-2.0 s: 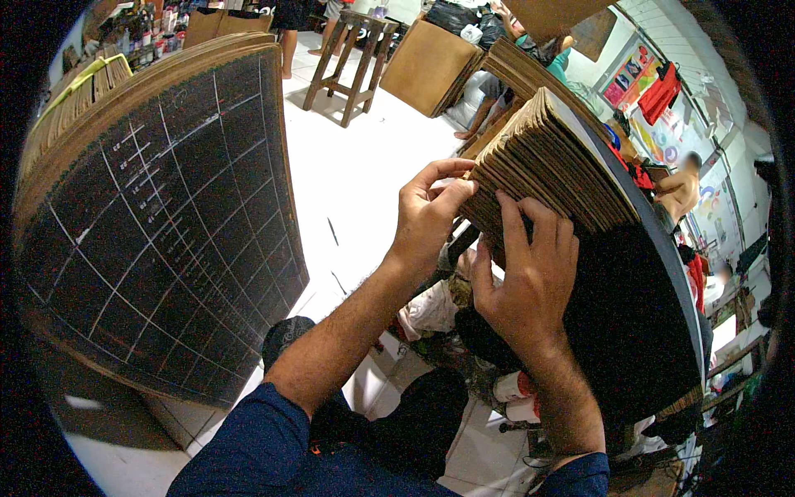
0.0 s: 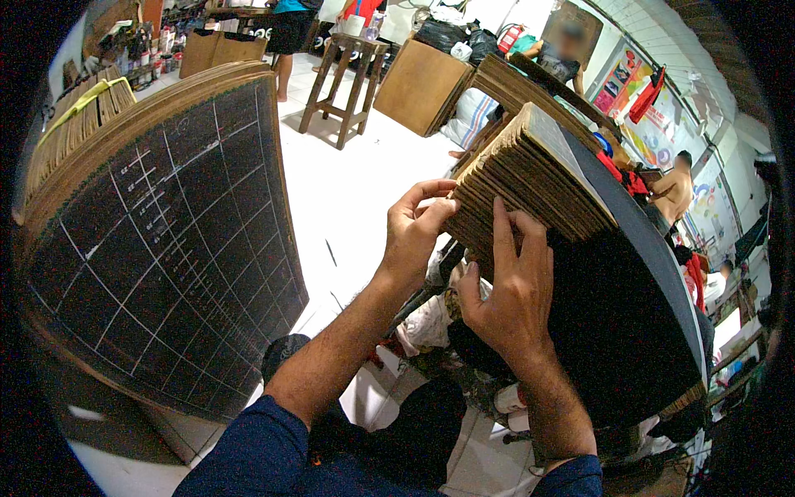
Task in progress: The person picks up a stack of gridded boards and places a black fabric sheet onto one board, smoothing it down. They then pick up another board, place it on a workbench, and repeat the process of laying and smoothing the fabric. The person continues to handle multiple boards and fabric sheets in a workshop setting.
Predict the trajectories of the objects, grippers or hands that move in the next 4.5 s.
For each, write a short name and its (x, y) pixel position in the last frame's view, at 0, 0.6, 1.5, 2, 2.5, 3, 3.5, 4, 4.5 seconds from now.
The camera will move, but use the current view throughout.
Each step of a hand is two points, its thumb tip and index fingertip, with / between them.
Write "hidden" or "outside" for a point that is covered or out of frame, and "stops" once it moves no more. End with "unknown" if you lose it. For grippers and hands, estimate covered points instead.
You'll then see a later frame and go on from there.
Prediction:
left hand: (450, 202)/(454, 186) (450, 202)/(455, 186) (449, 202)/(454, 187) (467, 203)/(490, 165) (463, 214)/(483, 170) (475, 207)/(482, 171) stops
right hand: (476, 267)/(501, 203) (481, 262)/(509, 197) (482, 261)/(514, 194) (483, 261)/(514, 194) (478, 259)/(512, 193) (483, 257)/(516, 191) (479, 250)/(520, 187) (482, 256)/(526, 187) (486, 256)/(530, 186)

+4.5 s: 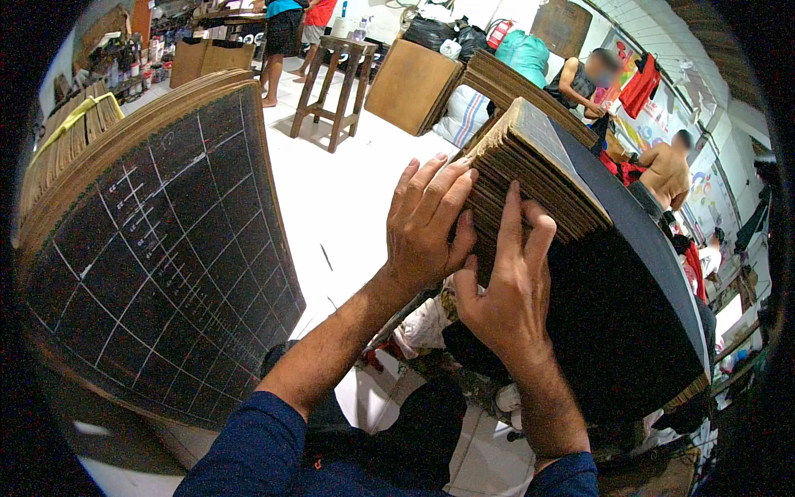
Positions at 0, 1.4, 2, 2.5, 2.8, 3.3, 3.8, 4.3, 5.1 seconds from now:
left hand: (466, 208)/(469, 172) (469, 207)/(467, 172) (467, 206)/(466, 173) (462, 210)/(465, 172) (463, 209)/(466, 171) (462, 201)/(468, 165) (504, 185)/(504, 139) (522, 146)/(521, 136) (517, 142)/(513, 139)
right hand: (477, 259)/(519, 186) (479, 256)/(533, 182) (479, 253)/(538, 182) (480, 251)/(541, 180) (487, 252)/(549, 176) (546, 227)/(561, 178) (561, 224)/(563, 172) (563, 250)/(575, 207) (416, 327)/(417, 319)

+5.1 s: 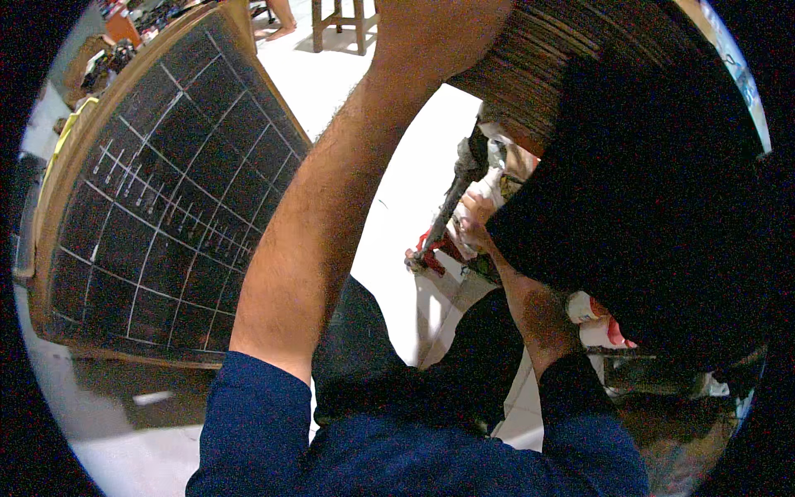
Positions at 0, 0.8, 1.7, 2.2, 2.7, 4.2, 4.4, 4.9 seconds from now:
small black fabric strip: hidden hidden (383, 207) (383, 207) (374, 168) outside outside outside
left hand: outside outside (363, 178)/(367, 172) (386, 216)/(381, 209) (383, 171)/(381, 172) outside outside outside
right hand: (473, 223)/(474, 213) (470, 378)/(439, 340) (676, 52)/(680, 21) unknown

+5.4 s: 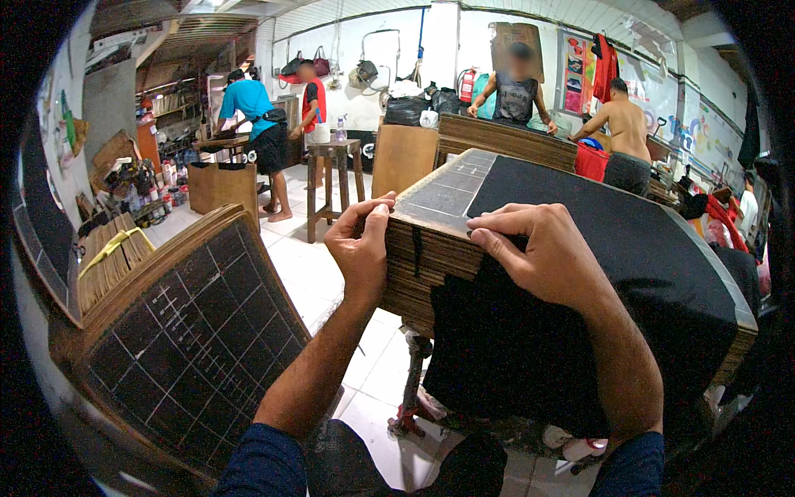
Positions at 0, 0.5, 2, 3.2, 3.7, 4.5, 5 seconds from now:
left hand: (379, 206)/(388, 200) (384, 211)/(404, 208) (389, 222)/(405, 212) (354, 313)/(359, 299) (438, 354)/(424, 354) (400, 371)/(398, 362) (567, 325)/(520, 280)
right hand: (483, 238)/(477, 228) (475, 249)/(473, 238) (574, 235)/(570, 213) (696, 293)/(688, 295) (681, 398)/(682, 402) (713, 396)/(710, 411) (611, 211)/(612, 217)

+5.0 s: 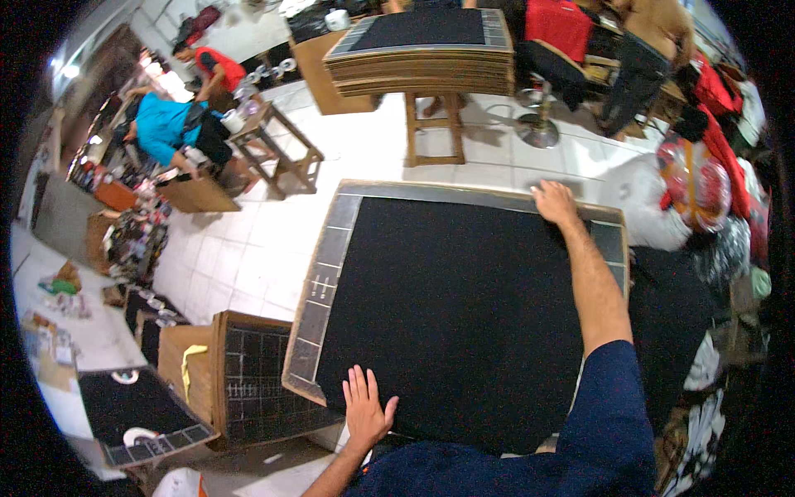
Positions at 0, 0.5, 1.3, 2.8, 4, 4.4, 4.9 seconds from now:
black gridded board: (267, 376) (267, 376) (267, 376) (279, 387) (258, 377) (91, 359) hidden
right hand: (532, 191)/(541, 185) (532, 190)/(548, 204) (412, 430)/(397, 403) (283, 384)/(261, 368) (398, 450)/(405, 433) (345, 463)/(331, 437) unknown

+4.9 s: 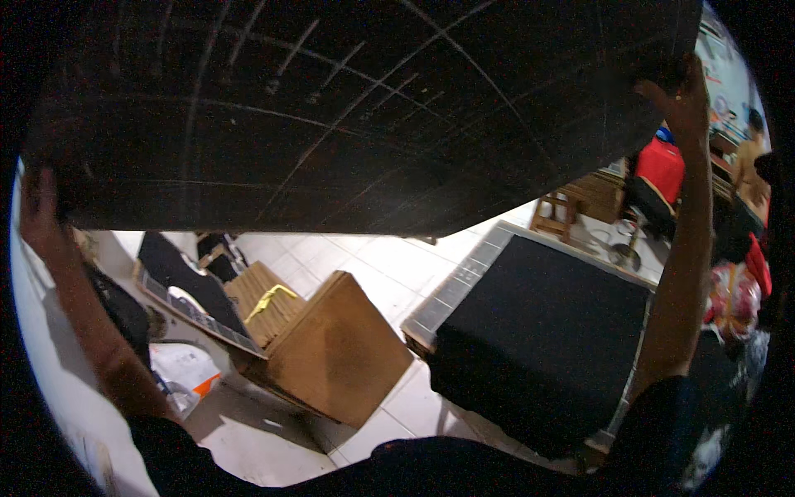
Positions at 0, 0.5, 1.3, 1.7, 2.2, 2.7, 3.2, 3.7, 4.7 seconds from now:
black gridded board: (385, 106) (523, 151) (488, 112) (500, 287) (524, 315) (523, 316) (521, 312) (522, 315) (497, 307)
right hand: (634, 72)/(667, 42) (720, 207)/(737, 197) (581, 300)/(589, 297) (581, 401)/(588, 406) (614, 407)/(618, 412) (612, 418)/(625, 416) (615, 418)/(629, 424) (618, 417)/(626, 425) (559, 356)/(567, 343)

